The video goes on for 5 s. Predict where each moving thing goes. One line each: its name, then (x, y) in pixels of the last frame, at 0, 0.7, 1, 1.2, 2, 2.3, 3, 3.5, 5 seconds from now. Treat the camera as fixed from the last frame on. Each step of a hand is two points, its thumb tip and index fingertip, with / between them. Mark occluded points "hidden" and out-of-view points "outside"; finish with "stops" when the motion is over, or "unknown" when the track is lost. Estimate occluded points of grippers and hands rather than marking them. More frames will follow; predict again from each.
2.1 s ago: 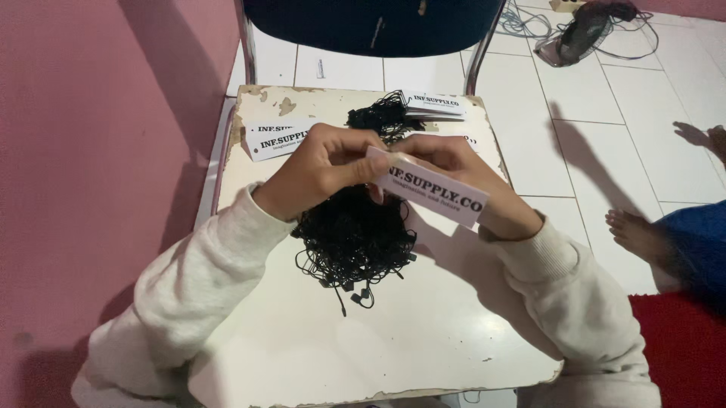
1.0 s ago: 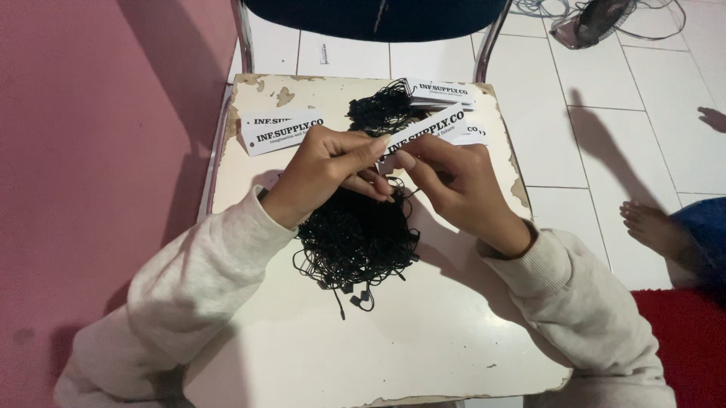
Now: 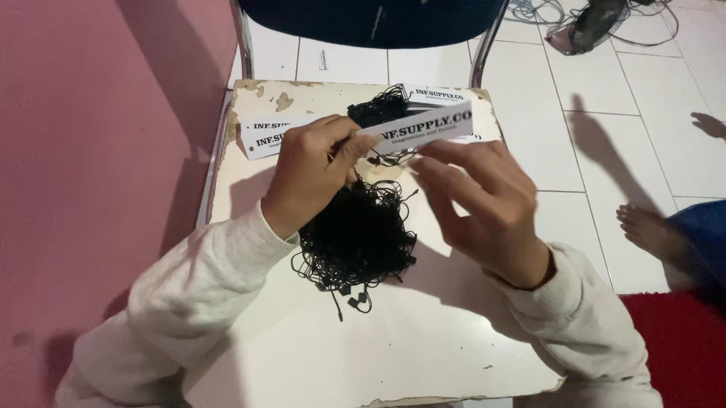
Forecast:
white printed hang tag: (415, 128) (442, 116) (462, 109) (450, 130) (444, 138) stops
white printed hang tag: (270, 142) (270, 142) (270, 142) (270, 142) (308, 179) (308, 178) (343, 161) (352, 255) (397, 257)
black tag string: (358, 170) (406, 134) (400, 137) (391, 139) hidden hidden hidden hidden hidden
black tag string: hidden hidden hidden hidden hidden hidden hidden (423, 207) (444, 198)
left hand: (371, 138)/(363, 148) (385, 176)/(379, 190) (388, 155)/(383, 169) (370, 149)/(362, 153) (317, 190)/(304, 172) (318, 187)/(303, 165) (357, 155)/(339, 151) (389, 208)/(378, 218) (399, 235)/(364, 246)
right hand: (419, 172)/(407, 168) (431, 132)/(446, 109) (467, 127)/(467, 107) (458, 138)/(448, 124) (452, 145)/(446, 129) (451, 144)/(445, 136) (412, 243)/(414, 232) (431, 209)/(431, 198) (471, 146)/(487, 148)

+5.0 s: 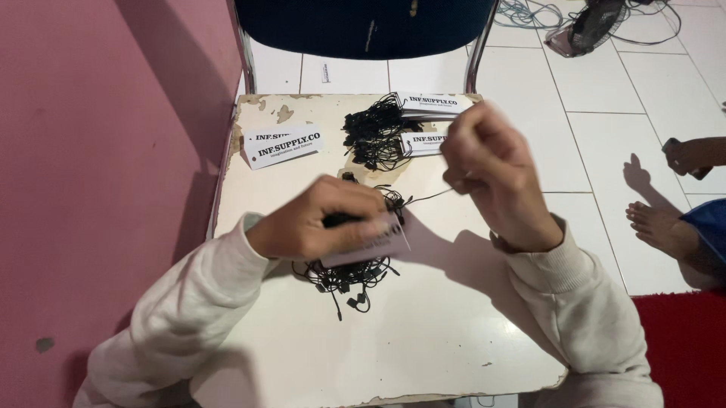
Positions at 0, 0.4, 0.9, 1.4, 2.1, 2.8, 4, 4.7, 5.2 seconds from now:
white printed hang tag: (365, 241) (359, 191) (362, 180) (360, 181) (361, 185) stops
black tag string: (431, 196) (413, 165) (377, 206) (372, 211) (365, 213) (365, 229) (359, 217) (363, 225) (359, 216)
left hand: (387, 231)/(356, 244) (373, 169)/(375, 185) (367, 162)/(363, 178) (364, 160)/(365, 174) (363, 167)/(364, 180) (366, 162)/(368, 176) (367, 170)/(369, 180) (363, 159)/(362, 174) (367, 165)/(366, 180)
right hand: (454, 146)/(470, 147) (434, 151)/(424, 179) (381, 209)/(379, 228) (387, 205)/(385, 228) (377, 216)/(377, 233) (374, 234)/(372, 248) (375, 219)/(361, 230) (375, 234)/(378, 248) (375, 213)/(360, 218)

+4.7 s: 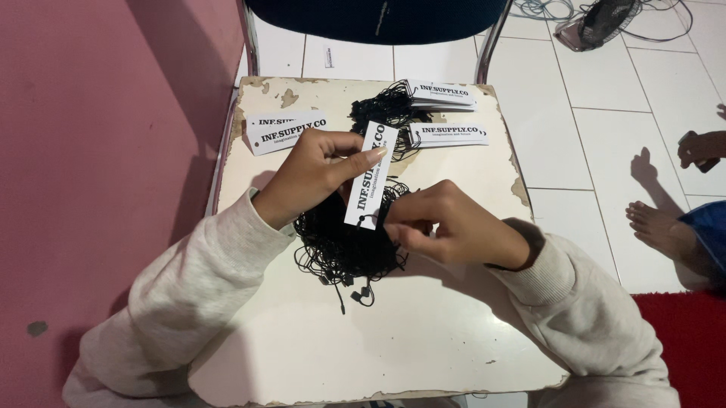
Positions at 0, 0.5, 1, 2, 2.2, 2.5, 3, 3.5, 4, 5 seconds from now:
white printed hang tag: (372, 176) (372, 179) (374, 180) (374, 174) (371, 170) (369, 167) (371, 169) (403, 167) (412, 157) (454, 135)
black tag string: (372, 218) (369, 208) (364, 217) (371, 212) (371, 210) (373, 206) (351, 207) (373, 185) (385, 178) (399, 142)
left hand: (372, 148)/(370, 164) (376, 155)/(374, 171) (375, 158)/(372, 172) (377, 148)/(374, 168) (373, 145)/(371, 165) (370, 141)/(365, 163) (378, 148)/(375, 163) (374, 152)/(397, 174) (385, 191)/(386, 210) (368, 142)/(363, 173)
right hand: (385, 228)/(386, 242) (386, 206)/(369, 210) (373, 212)/(354, 208) (383, 202)/(366, 196) (386, 203)/(371, 196) (398, 211)/(364, 188) (390, 201)/(371, 181) (428, 158)/(425, 157) (441, 168)/(414, 130) (471, 145)/(464, 109)

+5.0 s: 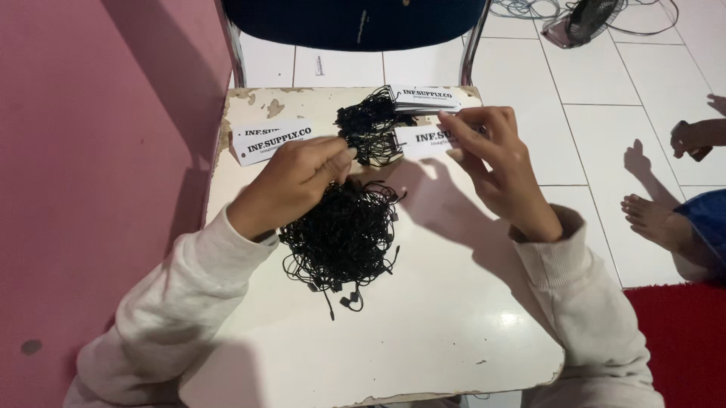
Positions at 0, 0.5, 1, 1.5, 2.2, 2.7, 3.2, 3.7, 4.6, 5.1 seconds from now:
white printed hang tag: (434, 139) (435, 131) (434, 136) (433, 139) (418, 137) stops
white printed hang tag: (275, 143) (275, 143) (275, 143) (285, 135) (384, 180) (355, 138) (400, 238) (367, 252) (373, 252) (376, 231)
black tag string: hidden hidden hidden hidden hidden hidden (394, 172) (375, 203) (399, 173) (386, 165)
left hand: (349, 150)/(346, 181) (354, 140)/(345, 145) (303, 154)/(289, 138) (284, 150)/(275, 134) (395, 208)/(370, 177) (332, 132)/(322, 141) (382, 231)/(366, 235) (362, 253)/(351, 258) (347, 243)/(340, 246) (356, 232)/(351, 235)
right hand: (451, 149)/(442, 114) (443, 142)/(438, 121) (439, 148)/(443, 115) (437, 150)/(443, 122) (395, 181)/(382, 130) (393, 226)/(393, 210) (432, 123)/(421, 131) (378, 199)/(382, 218) (413, 155)/(412, 160) (405, 159)/(402, 163)

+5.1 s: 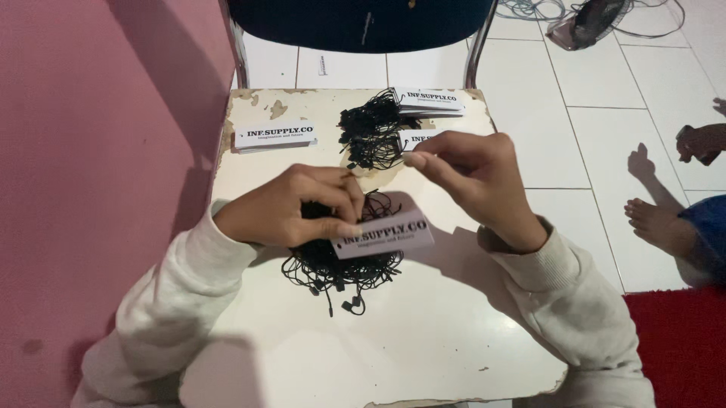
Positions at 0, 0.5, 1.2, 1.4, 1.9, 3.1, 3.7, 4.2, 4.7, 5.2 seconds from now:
white printed hang tag: (383, 235) (407, 134) (419, 149) (419, 153) (409, 149) hidden (396, 153) (424, 136) (442, 134) (435, 138)
black tag string: (391, 165) (395, 164) (394, 162) (395, 159) (389, 187) (396, 175) (357, 130) (351, 115) (388, 137) (376, 139)
left hand: (361, 233)/(356, 236) (389, 150)/(392, 153) (393, 166)/(400, 167) (392, 169)/(402, 169) (385, 153)/(390, 160) (396, 174)/(392, 182) (353, 120)/(353, 125) (338, 102)/(338, 108) (361, 140)/(362, 135) (348, 147)/(354, 137)
right hand: (411, 160)/(408, 164) (418, 150)/(415, 147) (417, 152)/(413, 148) (420, 150)/(416, 147) (400, 185)/(400, 184) (430, 195)/(398, 117) (390, 166)/(369, 162) (414, 146)/(411, 118) (439, 144)/(431, 121) (421, 155)/(426, 118)

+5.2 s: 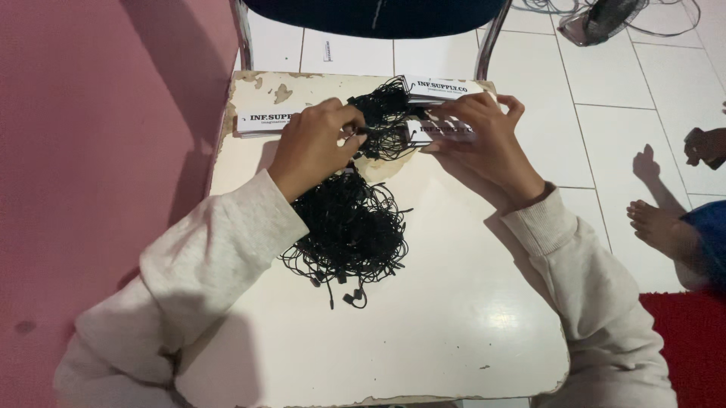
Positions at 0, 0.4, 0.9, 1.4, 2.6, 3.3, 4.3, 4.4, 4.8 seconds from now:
white printed hang tag: (270, 120) (270, 120) (270, 120) (300, 122) hidden hidden (439, 265) (439, 265) hidden
black tag string: hidden hidden hidden hidden hidden hidden (371, 173) (372, 180) (452, 153)
left hand: (353, 138)/(361, 127) (317, 128)/(303, 95) (315, 132)/(299, 103) (308, 128)/(298, 107) (338, 106)/(330, 116) (327, 146)/(340, 164) (378, 196)/(367, 200) (376, 191)/(366, 195) (343, 126)/(364, 129)
right hand: (429, 148)/(435, 110) (432, 151)/(437, 118) (431, 152)/(437, 123) (433, 152)/(438, 117) (423, 141)/(428, 132) (377, 180)/(370, 175) (380, 191)/(366, 180) (385, 195)/(382, 197) (450, 128)/(438, 142)

